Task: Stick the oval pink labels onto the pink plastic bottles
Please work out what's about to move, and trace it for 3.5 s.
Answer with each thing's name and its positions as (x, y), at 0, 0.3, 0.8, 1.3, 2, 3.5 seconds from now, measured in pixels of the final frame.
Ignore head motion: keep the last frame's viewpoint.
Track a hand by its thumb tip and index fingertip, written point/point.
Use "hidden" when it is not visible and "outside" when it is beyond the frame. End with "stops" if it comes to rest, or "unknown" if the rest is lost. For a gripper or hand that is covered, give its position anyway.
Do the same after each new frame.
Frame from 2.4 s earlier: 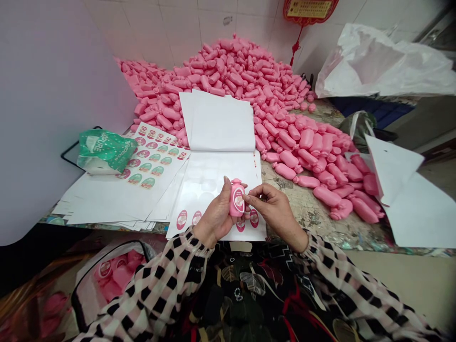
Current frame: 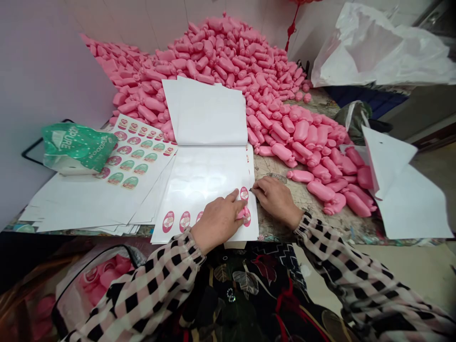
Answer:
pink plastic bottle: (242, 213) (241, 213) (243, 216) (242, 215) (242, 217) (221, 214)
oval pink label: (244, 194) (244, 194) (244, 194) (244, 194) (243, 194) (226, 209)
small metal blade: (252, 190) (252, 191) hidden hidden hidden (232, 207)
left hand: (246, 218)/(249, 204) (247, 218)/(249, 203) (251, 222)/(253, 205) (250, 223)/(253, 206) (251, 223)/(251, 208) (211, 184)/(235, 192)
right hand: (255, 190)/(254, 192) (254, 191)/(253, 193) (250, 192)/(254, 195) (250, 192)/(254, 195) (250, 191)/(254, 197) (233, 208)/(239, 212)

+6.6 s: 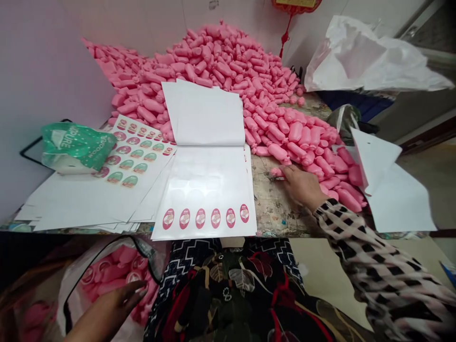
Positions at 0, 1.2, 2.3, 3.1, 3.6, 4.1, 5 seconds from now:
pink plastic bottle: (280, 172) (240, 236) (242, 242) (241, 241) (241, 239) (241, 242) (222, 228)
oval pink label: (244, 213) (244, 213) (244, 213) (244, 214) (243, 214) (245, 216) (225, 231)
small metal blade: hidden hidden (252, 208) hidden hidden hidden (232, 223)
left hand: (145, 286)/(150, 285) (252, 247)/(241, 225) (240, 241)/(250, 221) (237, 242)/(256, 217) (237, 239)/(253, 226) (237, 241)/(256, 219) (209, 198)/(231, 202)
right hand: (284, 179)/(280, 169) (247, 239)/(242, 229) (255, 208)/(254, 209) (251, 210)/(254, 215) (252, 210)/(254, 215) (253, 210)/(255, 215) (235, 223)/(239, 226)

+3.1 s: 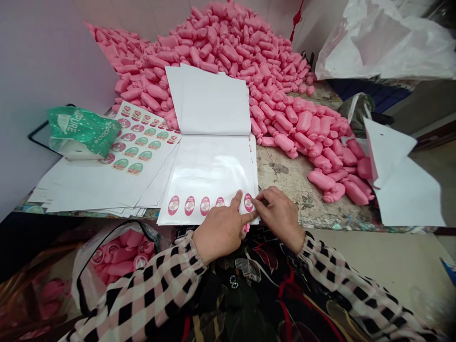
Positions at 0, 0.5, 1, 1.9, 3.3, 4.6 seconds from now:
pink plastic bottle: (245, 228) (245, 226) (245, 228) (228, 212) (228, 215) hidden
pink plastic bottle: (321, 180) (321, 180) (321, 180) (321, 180) (321, 180) (311, 176)
oval pink label: (249, 202) (248, 202) (250, 202) (231, 213) (233, 214) hidden
left hand: (241, 230)/(260, 206) (241, 227)/(257, 215) (241, 229)/(260, 208) (214, 184)/(236, 189) (243, 220)/(240, 197) (135, 261)/(130, 248)
right hand: (255, 199)/(258, 204) (256, 200)/(258, 204) (257, 199)/(260, 204) (240, 210)/(244, 213) (242, 211)/(244, 215) (313, 183)/(316, 175)

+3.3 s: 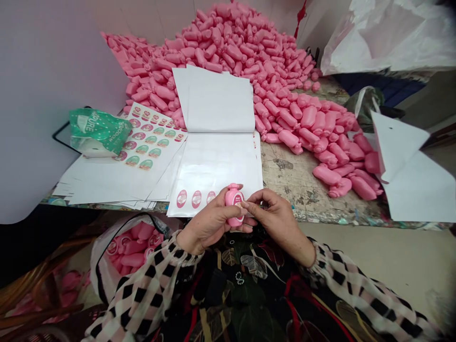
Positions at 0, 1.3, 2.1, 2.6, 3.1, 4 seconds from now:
pink plastic bottle: (326, 175) (316, 170) (207, 216) (228, 205) stops
small metal blade: (244, 203) hidden (254, 197) (247, 195) (247, 197) hidden
left hand: (247, 210)/(244, 189) (148, 249)/(143, 237) (224, 218)/(221, 204) (230, 212)/(232, 196) (231, 211)/(233, 193) (230, 212)/(236, 188)
right hand: (246, 203)/(248, 206) (318, 177)/(320, 170) (259, 200)/(254, 197) (251, 196)/(250, 198) (250, 198)/(249, 201) (245, 200)/(247, 204)

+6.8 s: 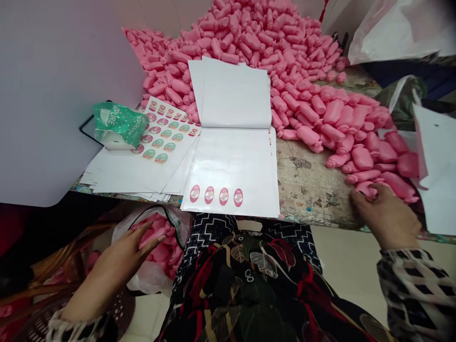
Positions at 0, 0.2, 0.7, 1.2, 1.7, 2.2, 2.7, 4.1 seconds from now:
pink plastic bottle: (366, 190) (340, 185) (238, 226) (220, 201) (225, 199) (225, 199) (225, 199) (233, 209)
oval pink label: (238, 198) (238, 198) (238, 198) (238, 198) (238, 198) (238, 198) (237, 197) (235, 209)
small metal blade: hidden hidden (263, 205) (248, 192) (246, 194) (246, 194) hidden (242, 206)
left hand: (165, 234)/(165, 226) (188, 226)/(192, 217) (238, 202)/(260, 221) (229, 206)/(229, 204) (228, 205)/(229, 192) (228, 205)/(228, 190) (231, 204)/(229, 191) (222, 182)/(243, 188)
right hand: (353, 196)/(362, 188) (330, 192)/(339, 182) (264, 217)/(251, 195) (252, 194)/(251, 196) (249, 194)/(249, 197) (249, 194)/(249, 197) (245, 195)/(249, 199) (244, 207)/(247, 209)

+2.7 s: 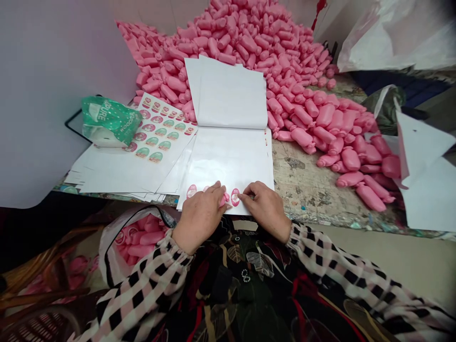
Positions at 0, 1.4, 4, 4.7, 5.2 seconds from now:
pink plastic bottle: (223, 199) (231, 205) (143, 234) hidden hidden
pink plastic bottle: hidden hidden (290, 178) (269, 186) (195, 220)
oval pink label: (235, 197) (235, 207) (145, 233) hidden hidden
small metal blade: hidden (241, 205) hidden hidden (236, 192)
left hand: (228, 204)/(227, 190) (221, 181)/(241, 187) (150, 229)/(145, 226) (187, 232)/(191, 218) (209, 223)/(208, 211)
right hand: (242, 194)/(246, 198) (243, 206)/(246, 208) (325, 164)/(318, 154) (270, 199)/(264, 187) (239, 194)/(236, 196)

